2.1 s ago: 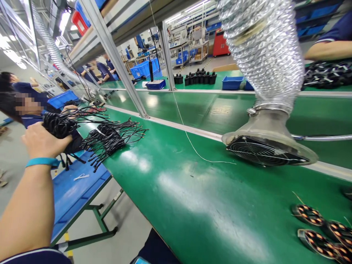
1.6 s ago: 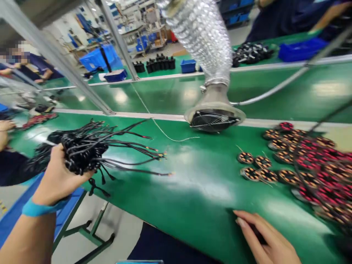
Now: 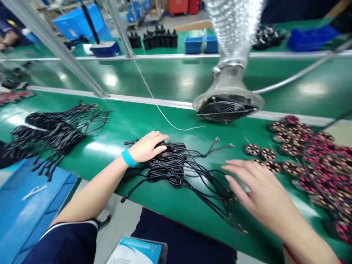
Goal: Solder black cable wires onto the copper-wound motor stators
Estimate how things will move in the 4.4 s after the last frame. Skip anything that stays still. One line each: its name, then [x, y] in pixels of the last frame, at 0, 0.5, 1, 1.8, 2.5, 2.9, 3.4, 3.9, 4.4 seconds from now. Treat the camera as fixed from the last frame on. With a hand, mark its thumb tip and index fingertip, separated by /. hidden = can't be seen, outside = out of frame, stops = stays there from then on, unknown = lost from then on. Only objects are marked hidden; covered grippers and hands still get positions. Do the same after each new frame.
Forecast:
bundle of black cables: [67, 136] [67, 136] [67, 136] [63, 136] [62, 135] [64, 131] [65, 130] stops
left hand: [165, 146]/[169, 140] [83, 120]/[81, 117] [99, 121]/[98, 122] [106, 125]/[104, 125] [103, 122]/[104, 125] [99, 120]/[101, 124] stops
right hand: [230, 178]/[224, 171] [238, 165]/[233, 164] unknown

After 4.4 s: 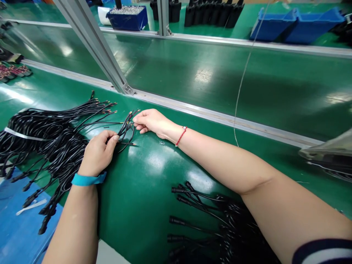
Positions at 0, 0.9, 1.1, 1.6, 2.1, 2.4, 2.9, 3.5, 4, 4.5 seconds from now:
left hand: [117, 137]/[117, 139] [116, 137]/[116, 140] [118, 138]/[117, 140] [117, 137]/[117, 140] [119, 139]/[119, 139] [127, 145]/[125, 146] [134, 142]/[129, 144] [132, 139]/[130, 143] [126, 135]/[126, 138] [126, 135]/[126, 138]
right hand: [134, 121]/[136, 123] [134, 125]/[128, 129] [133, 126]/[127, 130] [135, 129]/[131, 134] [146, 106]/[138, 107] [143, 110]/[137, 112] [135, 121]/[137, 124] [141, 113]/[139, 115] [138, 107]/[137, 105] [134, 116]/[133, 115]

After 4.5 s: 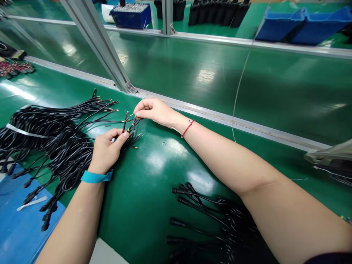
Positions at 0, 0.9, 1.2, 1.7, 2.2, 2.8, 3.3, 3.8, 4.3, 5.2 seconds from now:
bundle of black cables: [71, 153] [72, 153] [72, 153] [73, 154] [64, 152] stops
left hand: [127, 134]/[127, 137] [128, 135]/[127, 140] [127, 134]/[127, 138] [130, 137]/[130, 139] [101, 124]/[103, 124] [111, 122]/[112, 120] [98, 114]/[101, 114] [91, 110]/[97, 113] [98, 115]/[103, 116] [98, 115]/[103, 116]
right hand: [135, 115]/[135, 114] [136, 124]/[133, 124] [141, 115]/[135, 108] [146, 104]/[143, 98] [143, 110]/[137, 108] [142, 111]/[137, 111] [122, 96]/[123, 94] [99, 98]/[88, 95] [95, 89]/[95, 80] [92, 93]/[93, 89]

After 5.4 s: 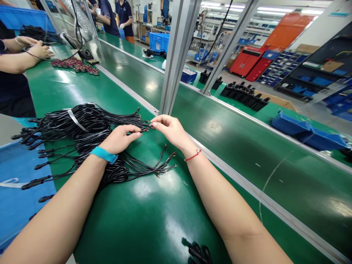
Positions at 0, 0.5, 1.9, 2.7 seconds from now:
left hand: [144, 134]/[142, 135] [144, 134]/[142, 135] [144, 137]/[141, 139] [147, 151]/[142, 151]
right hand: [152, 123]/[152, 122] [149, 129]/[149, 129] [160, 147]/[160, 150] [160, 141]/[161, 143]

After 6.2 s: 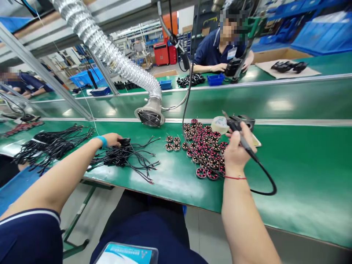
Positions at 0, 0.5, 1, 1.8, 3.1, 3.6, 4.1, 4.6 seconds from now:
soldering iron: [242, 139] [233, 141] [215, 147] [151, 151] [179, 147] [171, 142] [165, 138] [169, 136]
copper-wound motor stator: [169, 139] [169, 139] [169, 139] [169, 139] [169, 139] [169, 139] [158, 143] [159, 141]
left hand: [122, 145]/[121, 144] [125, 140]/[128, 136] [138, 149]/[142, 147] [137, 150]/[135, 151] [147, 143]/[146, 143] [143, 155]/[144, 158] [151, 141]/[150, 147] [152, 152]/[150, 157]
right hand: [238, 133]/[240, 123] [225, 138]/[229, 135] [210, 143]/[213, 140] [148, 159]/[145, 153] [171, 154]/[170, 149] [170, 148]/[165, 143] [163, 145]/[159, 139] [165, 140]/[165, 134]

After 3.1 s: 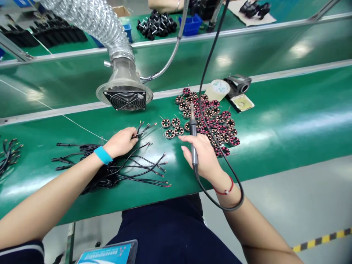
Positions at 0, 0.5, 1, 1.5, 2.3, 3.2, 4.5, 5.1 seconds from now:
soldering iron: [194, 136] [171, 128] [162, 125] [166, 121] [155, 128] [157, 127] [160, 128] [161, 126]
copper-wound motor stator: [166, 123] [166, 123] [153, 134] [152, 131] [146, 133] [145, 136] [148, 138] [148, 139]
left hand: [136, 139]/[135, 139] [140, 158]/[141, 160] [143, 135]/[143, 142] [151, 149]/[148, 155] [138, 133]/[145, 124] [149, 140]/[145, 136] [149, 143]/[147, 139] [149, 143]/[147, 139]
right hand: [183, 147]/[180, 141] [173, 136]/[163, 131] [162, 135]/[154, 128] [162, 127]/[158, 120] [148, 141]/[146, 129] [152, 135]/[148, 128] [151, 134]/[151, 126] [156, 132]/[151, 127]

